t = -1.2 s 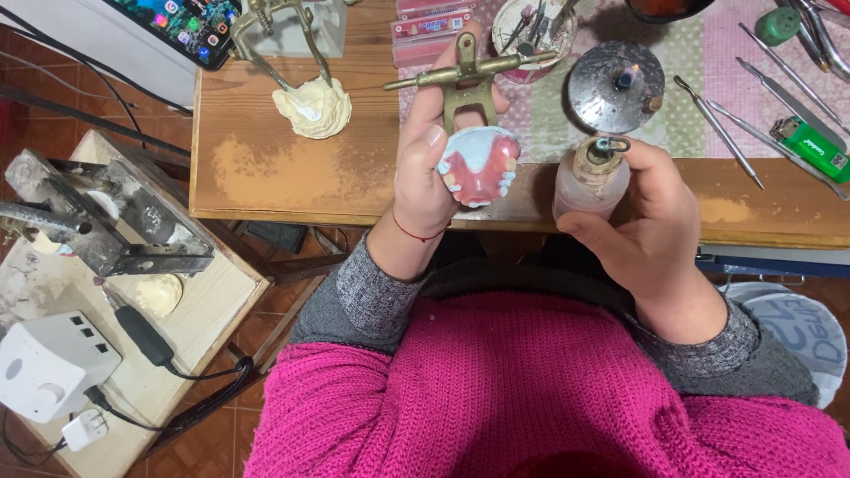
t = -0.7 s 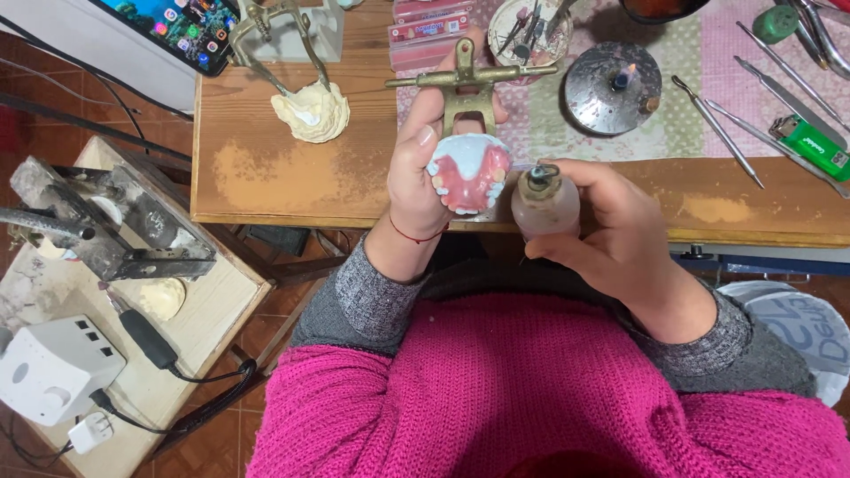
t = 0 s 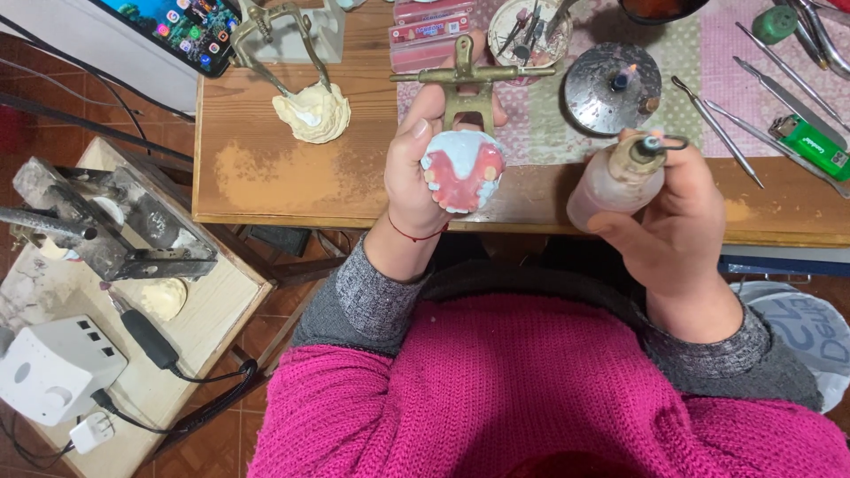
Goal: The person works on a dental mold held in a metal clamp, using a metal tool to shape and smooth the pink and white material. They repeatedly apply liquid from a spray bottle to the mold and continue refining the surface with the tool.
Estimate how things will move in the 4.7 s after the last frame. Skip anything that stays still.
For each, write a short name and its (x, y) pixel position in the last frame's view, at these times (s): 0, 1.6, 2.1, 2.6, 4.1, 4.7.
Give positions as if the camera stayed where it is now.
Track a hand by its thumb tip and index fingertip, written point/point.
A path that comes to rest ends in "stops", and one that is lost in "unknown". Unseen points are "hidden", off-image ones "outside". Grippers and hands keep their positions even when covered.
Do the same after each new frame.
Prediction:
pink and white dental mold on a metal clamp: (464, 149) (475, 119) (488, 120) (500, 126) (541, 138) (536, 140)
translucent bottle with a metal nozzle: (616, 183) (804, 151) hidden hidden hidden hidden
left hand: (423, 121)/(471, 58) (457, 137)/(442, 44) (475, 142)/(447, 78) (490, 146)/(449, 106) (539, 172)/(509, 96) (539, 188)/(466, 57)
right hand: (593, 221)/(627, 153) (748, 172)/(802, 126) unknown

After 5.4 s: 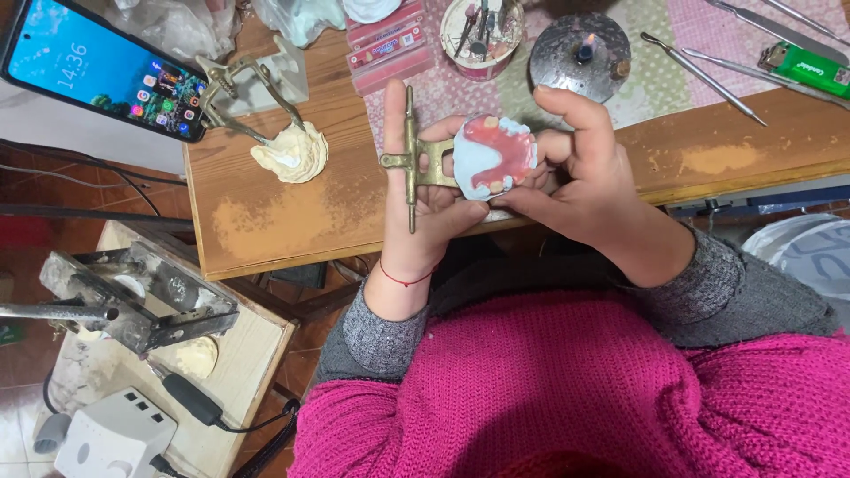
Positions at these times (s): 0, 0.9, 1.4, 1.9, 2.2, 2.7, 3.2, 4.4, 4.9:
right hand: (506, 197)/(546, 101) (497, 193)/(511, 107) (497, 193)/(510, 107) (499, 193)/(509, 108) (496, 193)/(509, 107) (495, 192)/(510, 111) (493, 195)/(508, 117) stops

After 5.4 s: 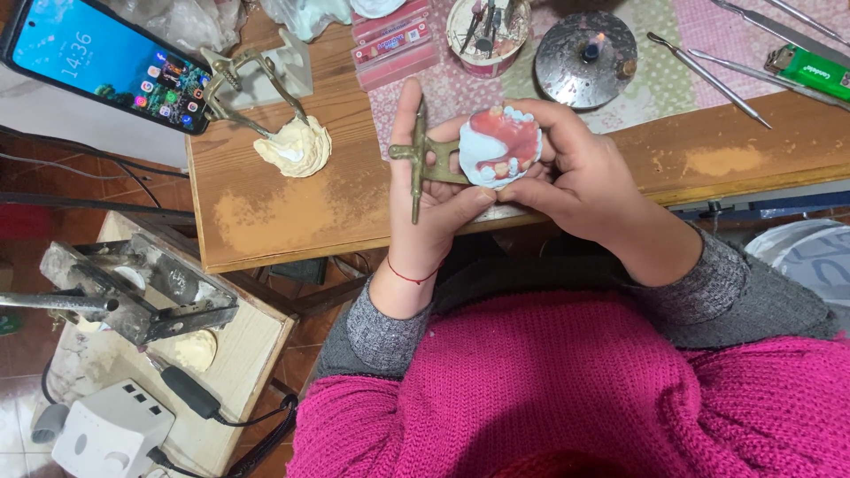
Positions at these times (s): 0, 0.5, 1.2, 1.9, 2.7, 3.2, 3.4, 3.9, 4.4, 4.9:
pink and white dental mold on a metal clamp: (481, 150) (498, 137) (510, 147) (532, 130) stops
left hand: (491, 193)/(410, 88) (512, 209)/(465, 173) (516, 198)/(477, 193) (545, 229)/(530, 153) (562, 255)/(551, 144) stops
right hand: (504, 187)/(513, 107) (539, 155)/(535, 68) (562, 149)/(535, 86) (586, 126)/(559, 75) (580, 121)/(556, 83) stops

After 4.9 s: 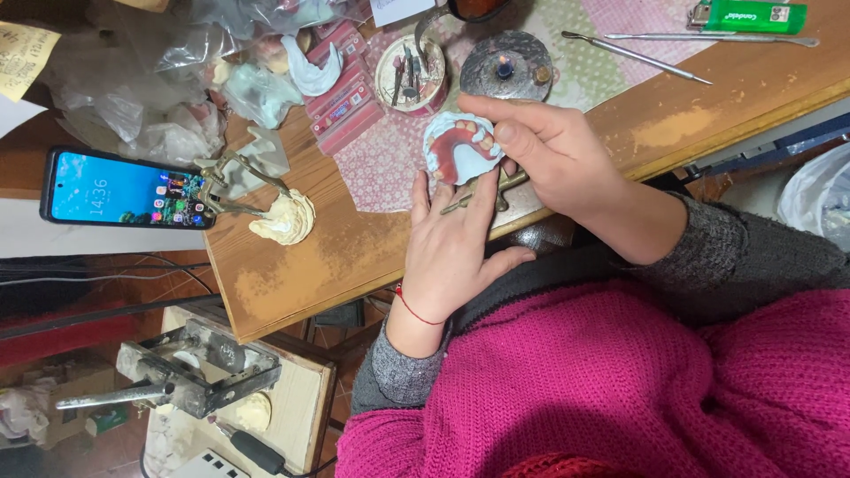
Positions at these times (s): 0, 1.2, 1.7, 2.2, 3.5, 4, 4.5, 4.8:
pink and white dental mold on a metal clamp: (464, 155) (462, 155) (462, 155) (438, 173) (422, 182) stops
left hand: (533, 254)/(488, 160) (530, 253)/(487, 154) (530, 253)/(487, 153) (486, 248)/(429, 178) (442, 226)/(392, 167) (445, 217)/(395, 178) (443, 216)/(386, 170) (445, 213)/(386, 164)
right hand: (499, 131)/(469, 105) (497, 130)/(466, 102) (496, 130)/(466, 104) (479, 170)/(448, 92) (546, 148)/(570, 140) (728, 11)/(731, 7) (678, 18)/outside outside

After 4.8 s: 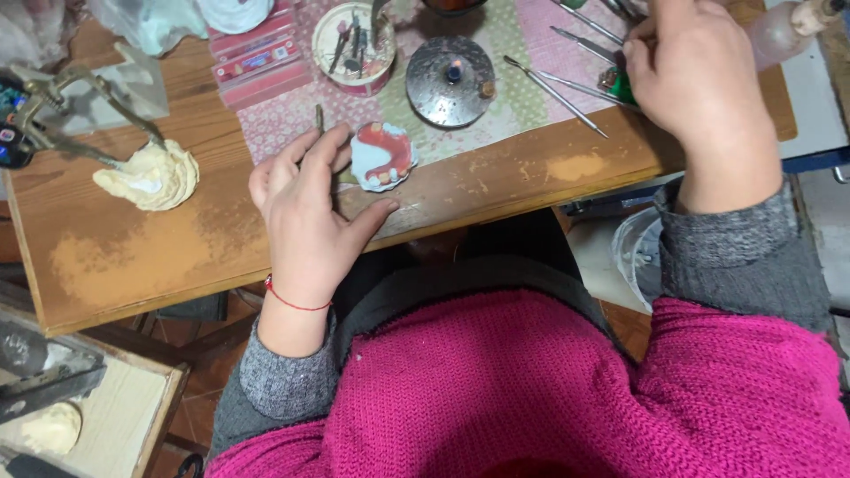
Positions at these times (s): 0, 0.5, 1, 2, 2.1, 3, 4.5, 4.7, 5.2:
pink and white dental mold on a metal clamp: (375, 158) (375, 160) (373, 159) (360, 163) (359, 162) (362, 161) (354, 165) (357, 164) (372, 148)
long double-ended metal spatula: (600, 94) (600, 94) (579, 91) (620, 100) (630, 102) (474, 106) (383, 139) (507, 93) (548, 77)
left hand: (391, 202)/(345, 132) (394, 204)/(340, 127) (393, 203)/(339, 125) (384, 205)/(330, 140) (385, 204)/(334, 143) (396, 185)/(352, 168) (384, 187)/(343, 174) (387, 189)/(348, 170) (400, 172)/(383, 167)
right hand: (649, 43)/(658, 23) (646, 45)/(647, 14) (602, 87)/(608, 78) unknown

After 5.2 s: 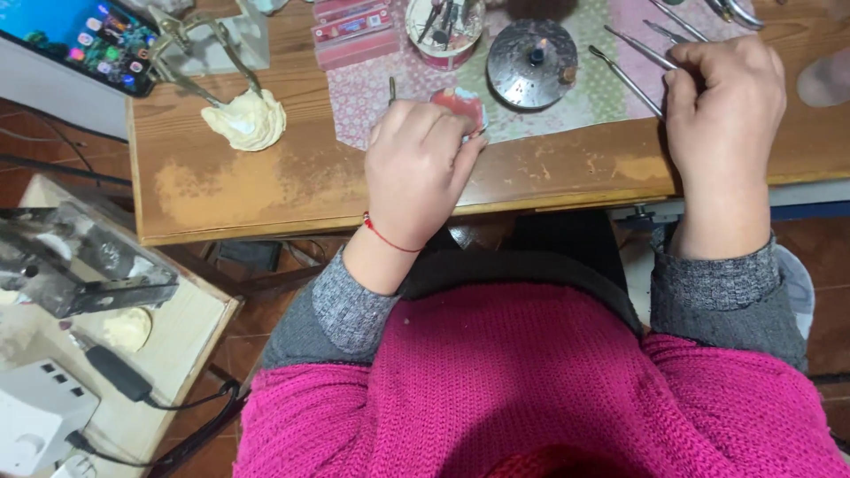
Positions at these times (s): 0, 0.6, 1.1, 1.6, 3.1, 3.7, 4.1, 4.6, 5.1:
pink and white dental mold on a metal clamp: (458, 113) (452, 115) (446, 117) (448, 123) (441, 135) (455, 127) (456, 115) stops
long double-ended metal spatula: (661, 61) (640, 82) stops
pointed metal wax carver: (632, 85) (632, 85) (632, 85) (632, 85) hidden (618, 86) (627, 109) (531, 184) (526, 183)
left hand: (480, 141)/(467, 133) (474, 142)/(462, 135) (469, 148)/(459, 139) (470, 144)/(453, 143) (298, 108)/(290, 85) (447, 172)/(446, 127) (456, 162)/(445, 117) (470, 155)/(464, 116) (469, 154)/(466, 116)
right hand: (687, 89)/(683, 70) (675, 111)/(667, 101) (674, 112)/(664, 98) (676, 109)/(668, 96) (681, 135)/(669, 136) (608, 82)/(603, 54) (602, 95)/(597, 94) (499, 170)/(526, 167) (493, 171)/(516, 171)

